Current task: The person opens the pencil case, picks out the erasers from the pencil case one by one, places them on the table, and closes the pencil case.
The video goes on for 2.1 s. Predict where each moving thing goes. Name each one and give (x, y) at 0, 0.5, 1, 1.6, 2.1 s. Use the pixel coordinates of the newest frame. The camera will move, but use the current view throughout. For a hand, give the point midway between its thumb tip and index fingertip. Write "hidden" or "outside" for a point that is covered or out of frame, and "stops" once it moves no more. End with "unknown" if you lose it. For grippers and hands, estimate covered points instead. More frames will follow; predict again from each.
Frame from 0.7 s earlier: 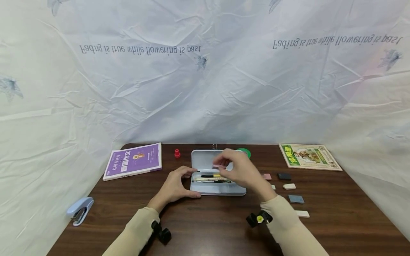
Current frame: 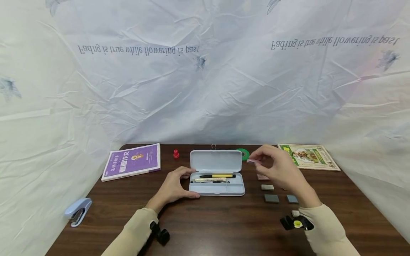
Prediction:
pink-purple eraser: (253, 161) (274, 181) (278, 205) (276, 211) (278, 211)
right hand: (256, 163) (275, 183) (277, 209) (274, 206) (253, 173)

